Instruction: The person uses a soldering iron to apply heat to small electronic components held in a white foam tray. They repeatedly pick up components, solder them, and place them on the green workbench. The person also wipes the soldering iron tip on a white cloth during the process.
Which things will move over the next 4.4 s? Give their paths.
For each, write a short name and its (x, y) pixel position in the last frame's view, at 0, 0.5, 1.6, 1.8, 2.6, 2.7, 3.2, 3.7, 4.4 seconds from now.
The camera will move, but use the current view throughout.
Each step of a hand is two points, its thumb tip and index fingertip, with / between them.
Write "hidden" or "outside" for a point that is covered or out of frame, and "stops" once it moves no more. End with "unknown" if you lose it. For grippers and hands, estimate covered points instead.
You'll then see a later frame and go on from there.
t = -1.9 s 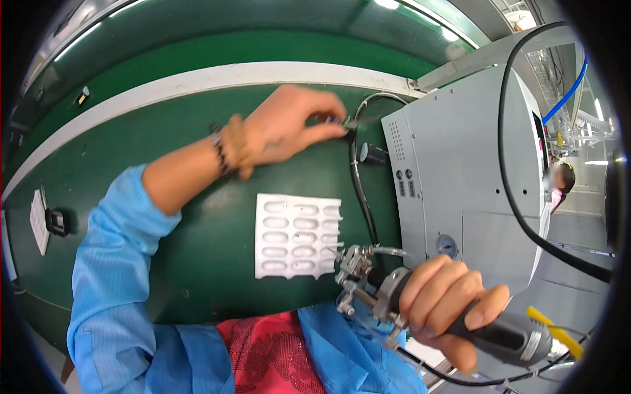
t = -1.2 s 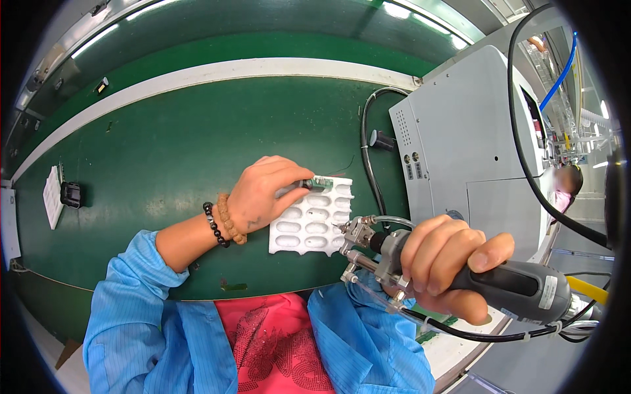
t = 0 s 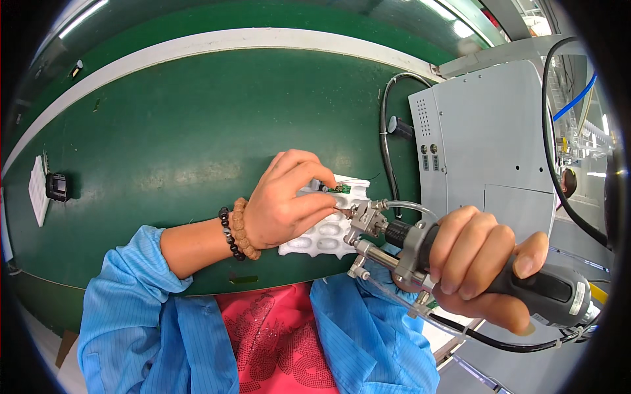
gray handheld soldering tool: (475, 264) hidden (467, 246) (463, 232) (456, 218) (455, 215) (498, 288) (507, 289) (510, 257)
small black circuit board component: (333, 188) (333, 189) (333, 194) (333, 194) (330, 193) (329, 194) (330, 190) (257, 41) (161, 18)
left hand: (326, 212)/(331, 201) (323, 210)/(325, 204) (317, 204)/(322, 182) (318, 203)/(321, 185) (318, 205)/(324, 186) (318, 206)/(323, 185) (318, 201)/(318, 183) (253, 46)/(243, 38) (427, 58)/(431, 49)

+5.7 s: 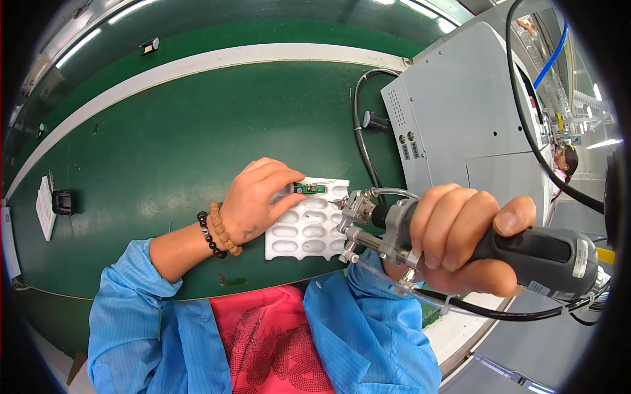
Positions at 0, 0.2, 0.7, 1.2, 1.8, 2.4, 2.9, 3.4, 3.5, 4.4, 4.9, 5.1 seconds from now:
gray handheld soldering tool: (465, 241) (456, 229) (403, 192) (388, 179) (430, 208) (454, 234) (453, 247) (445, 232) (447, 231) (422, 213) (411, 194) (413, 201)
white foam tray: (307, 220) (307, 220) (307, 220) (307, 220) (307, 220) (299, 219) (280, 210) (300, 211) (300, 209) (291, 208) stops
small black circuit board component: (309, 188) (306, 189) (295, 184) (288, 181) (289, 180) (291, 170) outside stops
left hand: (300, 199)/(300, 181) (299, 203)/(300, 183) (301, 206)/(302, 186) (300, 207)/(301, 186) (303, 207)/(303, 187) (305, 197)/(302, 180) (252, 97)/(234, 62) (304, 219)/(306, 210) (304, 215)/(306, 206) stops
right hand: (503, 315)/(510, 225) (506, 306)/(506, 212) (466, 281)/(451, 168) (446, 264)/(431, 150) (469, 297)/(487, 190) (473, 291)/(473, 228) (470, 302)/(476, 239) (453, 290)/(461, 221) (448, 288)/(457, 220) (421, 270)/(438, 198) (393, 256)/(412, 166) (405, 268)/(411, 176)

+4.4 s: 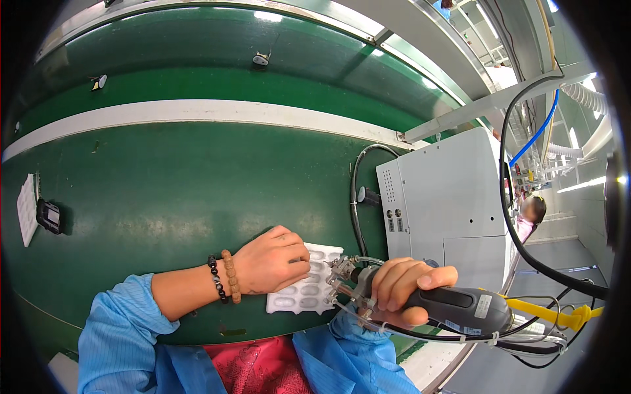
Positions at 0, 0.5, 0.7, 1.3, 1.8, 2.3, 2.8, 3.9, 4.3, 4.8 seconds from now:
gray handheld soldering tool: (416, 294) (410, 282) (411, 287) (414, 298) (416, 297) (424, 298) (422, 306) (418, 307) (415, 309) (412, 315)
right hand: (415, 329)/(426, 283) (397, 321)/(412, 262) (404, 328)/(411, 270) (414, 341)/(405, 294) (413, 339)/(408, 293) (445, 337)/(449, 291) (439, 345)/(444, 301) (434, 347)/(438, 303) (426, 353)/(430, 308) (395, 359)/(405, 314)

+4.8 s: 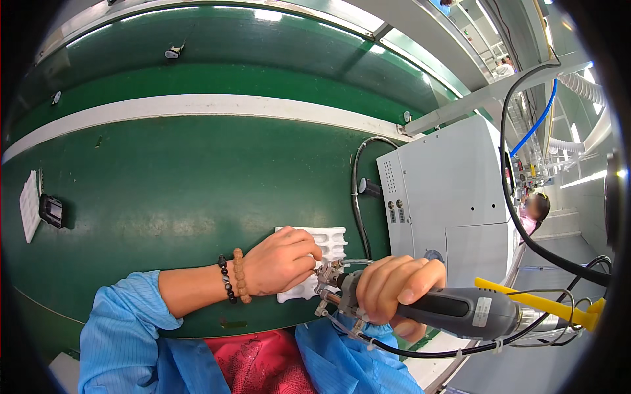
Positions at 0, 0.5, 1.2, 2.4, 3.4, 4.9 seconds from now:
right hand: (399, 346)/(408, 297) (418, 343)/(413, 303) (407, 337)/(407, 297) (423, 336)/(426, 295) (421, 337)/(423, 295) (413, 337)/(414, 295)

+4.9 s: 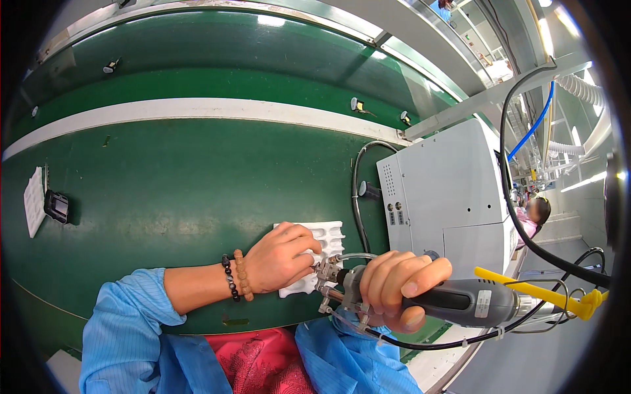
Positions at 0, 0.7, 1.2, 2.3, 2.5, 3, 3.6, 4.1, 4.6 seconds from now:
gray handheld soldering tool: (414, 292) (446, 296) (451, 287) (451, 297) (448, 288) (412, 246) (400, 240) (411, 248) (456, 288)
small black circuit board component: (357, 104) (357, 104) (355, 100) (335, 236) (329, 235) (312, 232) (306, 231) (310, 235) (332, 223)
left hand: (308, 273)/(308, 264) (333, 111)/(332, 97) (342, 107)/(342, 101) (302, 236)/(304, 229) (300, 241)/(305, 232) (303, 251)/(309, 227) (301, 250)/(306, 231) (302, 251)/(305, 234) (305, 237)/(309, 216)
right hand: (410, 328)/(411, 288) (452, 336)/(446, 301) (462, 327)/(454, 299) (462, 343)/(460, 294) (463, 338)/(460, 286) (446, 298)/(432, 236) (433, 293)/(421, 228) (448, 300)/(440, 242) (482, 333)/(480, 290)

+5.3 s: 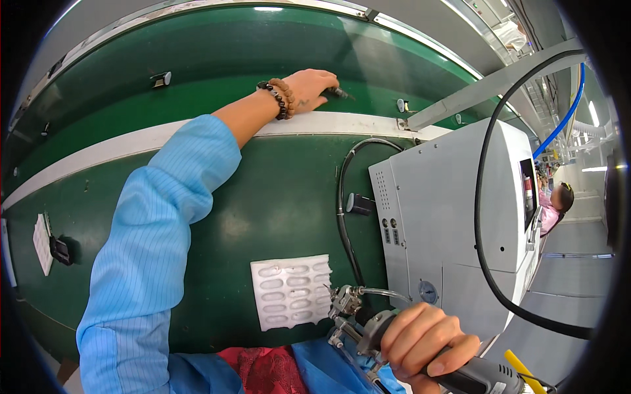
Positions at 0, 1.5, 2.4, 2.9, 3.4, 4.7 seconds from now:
gray handheld soldering tool: (429, 350) (367, 341) (366, 335) (431, 371) (434, 360) (407, 360)
small black circuit board component: (335, 92) (295, 266) (292, 270) (285, 257) (193, 60) hidden
small black circuit board component: (403, 105) (403, 105) (403, 105) (403, 105) (403, 105) (300, 270)
left hand: (326, 95)/(334, 84) (283, 277)/(286, 262) (284, 279)/(288, 265) (272, 266)/(271, 247) (302, 108)/(307, 86) (285, 276)/(290, 263)
right hand: outside/(437, 363) outside/(395, 353) (352, 387)/(377, 330) outside/(446, 365) outside/(438, 360) outside/(432, 366)

